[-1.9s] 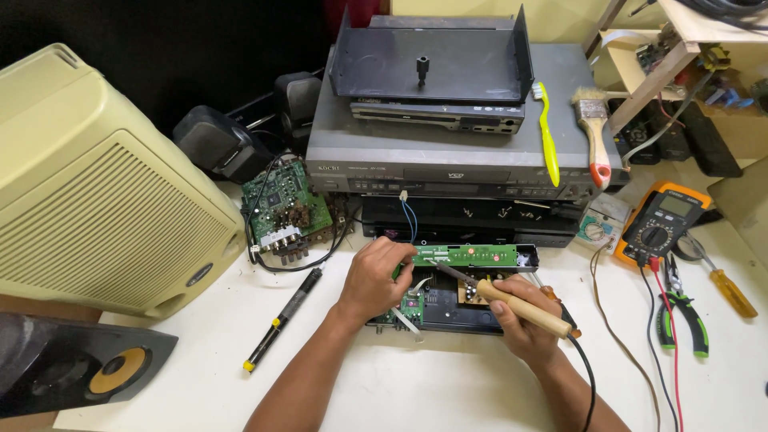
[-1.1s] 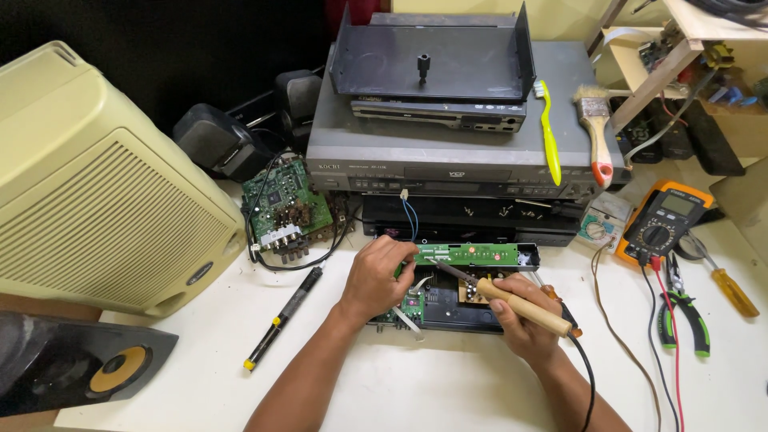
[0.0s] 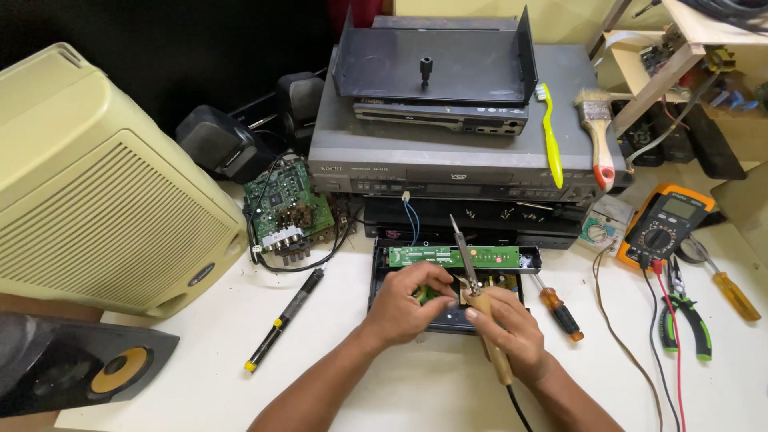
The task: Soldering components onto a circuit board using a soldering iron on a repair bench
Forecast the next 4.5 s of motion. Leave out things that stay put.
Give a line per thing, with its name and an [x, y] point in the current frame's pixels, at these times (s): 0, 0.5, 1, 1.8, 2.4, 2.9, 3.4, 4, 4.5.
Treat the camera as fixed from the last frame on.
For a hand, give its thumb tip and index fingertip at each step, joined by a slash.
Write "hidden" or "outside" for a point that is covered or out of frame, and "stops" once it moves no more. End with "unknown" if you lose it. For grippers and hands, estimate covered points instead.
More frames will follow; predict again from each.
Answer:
wooden-handled soldering iron: [481, 305] [474, 308] [489, 297] [502, 301] [495, 301] stops
green spool of solder wire: [422, 293] [428, 300] [416, 288] [394, 274] [395, 274] [395, 274] [394, 275] [399, 274] [413, 288]
left hand: [455, 298]/[450, 282] [460, 308]/[457, 291] [445, 291]/[443, 279] [409, 267]/[415, 258] [403, 266]/[412, 261] [403, 267]/[412, 262] [404, 267]/[411, 262] [414, 265]/[420, 260] [439, 288]/[438, 279]
right hand: [472, 322]/[470, 309] [466, 322]/[463, 310] [481, 308]/[476, 299] [499, 309]/[500, 291] [493, 310]/[494, 289] [492, 309]/[493, 288] [493, 310]/[492, 289] [491, 309]/[492, 290] [480, 319]/[480, 303]

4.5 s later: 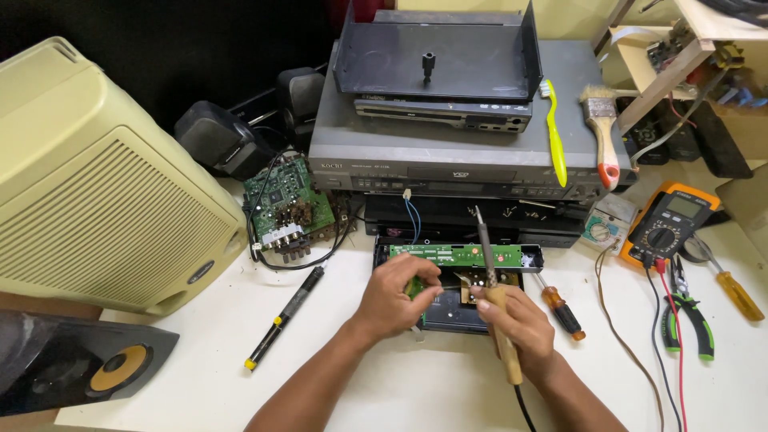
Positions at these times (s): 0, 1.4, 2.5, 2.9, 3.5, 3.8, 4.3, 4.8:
green spool of solder wire: [414, 287] [397, 273] [398, 272] [403, 272] [408, 276] [423, 291] [431, 300] [431, 303]
left hand: [440, 287]/[439, 278] [408, 263]/[413, 259] [409, 260]/[413, 257] [417, 261]/[420, 258] [422, 266]/[425, 265] [431, 272]/[432, 270] [442, 287]/[441, 282] [454, 301]/[453, 296]
right hand: [481, 318]/[482, 303] [500, 314]/[499, 294] [494, 310]/[493, 291] [494, 309]/[494, 291] [496, 323]/[499, 294] [491, 323]/[497, 294] [471, 315]/[478, 297] [468, 316]/[470, 308]

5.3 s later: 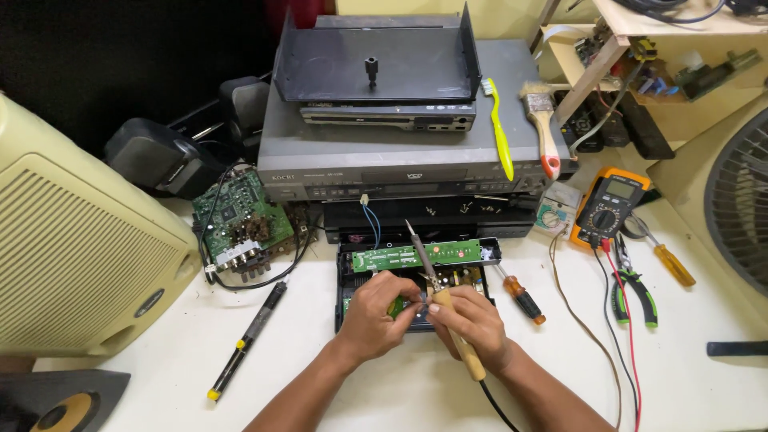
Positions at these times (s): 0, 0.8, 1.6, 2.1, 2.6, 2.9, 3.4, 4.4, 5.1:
wooden-handled soldering iron: [444, 302] [446, 302] [442, 299] [442, 299] [456, 297] [468, 299] stops
green spool of solder wire: [396, 306] [396, 307] [396, 310] [397, 309] [370, 284] stops
left hand: [418, 302]/[416, 298] [417, 302]/[417, 298] [423, 304]/[418, 300] [424, 305]/[418, 300] [383, 270]/[383, 270] stops
right hand: [430, 318]/[431, 308] [431, 316]/[432, 308] [429, 315]/[429, 303] [430, 314]/[428, 302] [454, 318]/[456, 291] [474, 307]/[469, 289] [466, 305]/[463, 289] stops

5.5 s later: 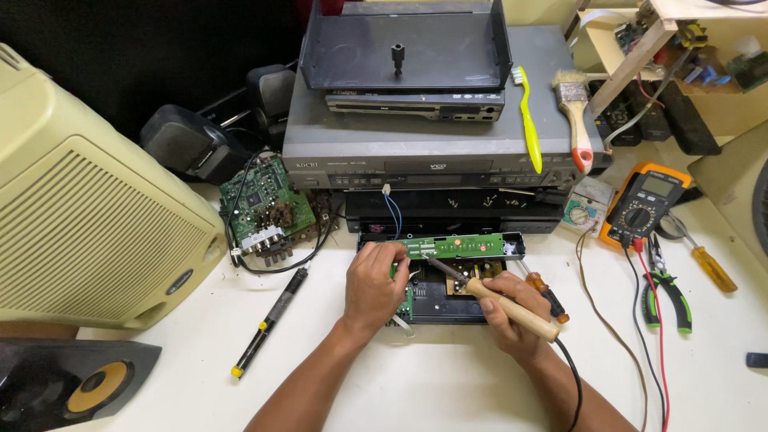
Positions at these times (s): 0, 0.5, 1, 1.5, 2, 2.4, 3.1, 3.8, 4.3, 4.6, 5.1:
green spool of solder wire: [394, 271] [394, 271] [394, 271] [395, 271] [401, 267] [402, 279] [423, 298] [421, 299] [410, 288] [390, 272] [392, 270]
left hand: [404, 259]/[405, 256] [403, 258]/[405, 256] [404, 258]/[405, 255] [405, 258]/[407, 255] [411, 256]/[413, 252] [422, 272]/[419, 269] [449, 298]/[443, 293] [445, 290]/[442, 292] [434, 276]/[429, 275] [408, 252]/[405, 254] [405, 254]/[404, 255]
right hand: [487, 301]/[485, 285] [486, 300]/[484, 284] [486, 300]/[486, 284] [485, 300]/[485, 284] [486, 299]/[485, 284] [471, 306]/[473, 288] [460, 308]/[458, 296] [464, 296]/[460, 290] [462, 303]/[463, 285] [475, 307]/[479, 278] [490, 306]/[489, 281]

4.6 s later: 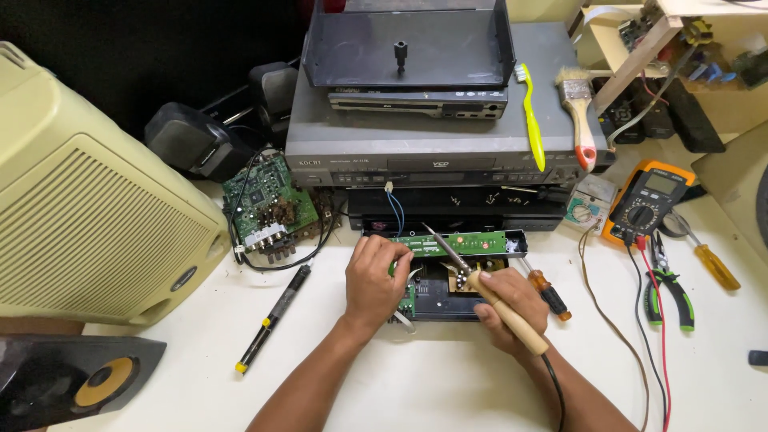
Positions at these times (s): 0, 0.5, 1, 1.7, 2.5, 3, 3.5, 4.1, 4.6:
right hand: [478, 304]/[481, 275] [493, 303]/[491, 278] [495, 298]/[493, 280] [494, 297]/[492, 281] [496, 296]/[493, 281] [491, 295]/[488, 281] stops

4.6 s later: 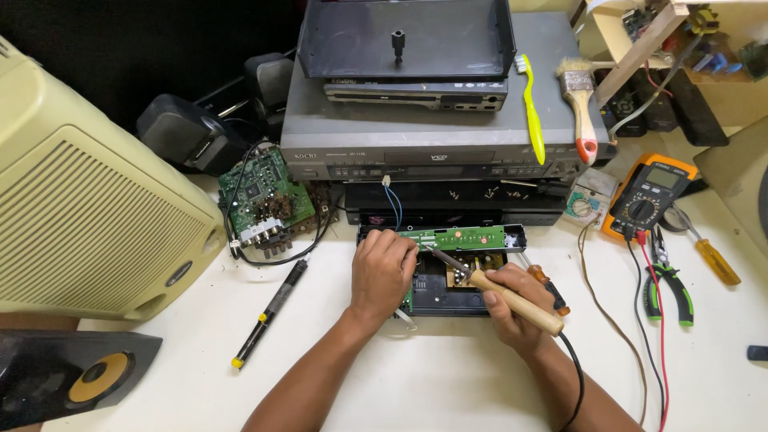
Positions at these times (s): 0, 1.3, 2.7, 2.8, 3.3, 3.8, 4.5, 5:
wooden-handled soldering iron: [488, 284] [479, 277] [487, 287] [487, 287] [487, 287] [488, 287] [488, 290] [473, 288]
green spool of solder wire: [402, 263] [414, 287] [395, 264] [395, 264] [395, 264] [398, 263] [402, 263] [420, 294]
left hand: [414, 246]/[413, 248] [440, 279]/[436, 283] [404, 250]/[405, 254] [404, 250]/[405, 254] [403, 251]/[404, 254] [406, 249]/[407, 252] [413, 249]/[414, 251] [453, 292]/[450, 291]
right hand: [487, 289]/[485, 276] [469, 287]/[465, 283] [485, 294]/[486, 279] [485, 293]/[486, 278] [486, 293]/[485, 278] [485, 294]/[484, 279] [487, 297]/[486, 280] [461, 302]/[460, 292]

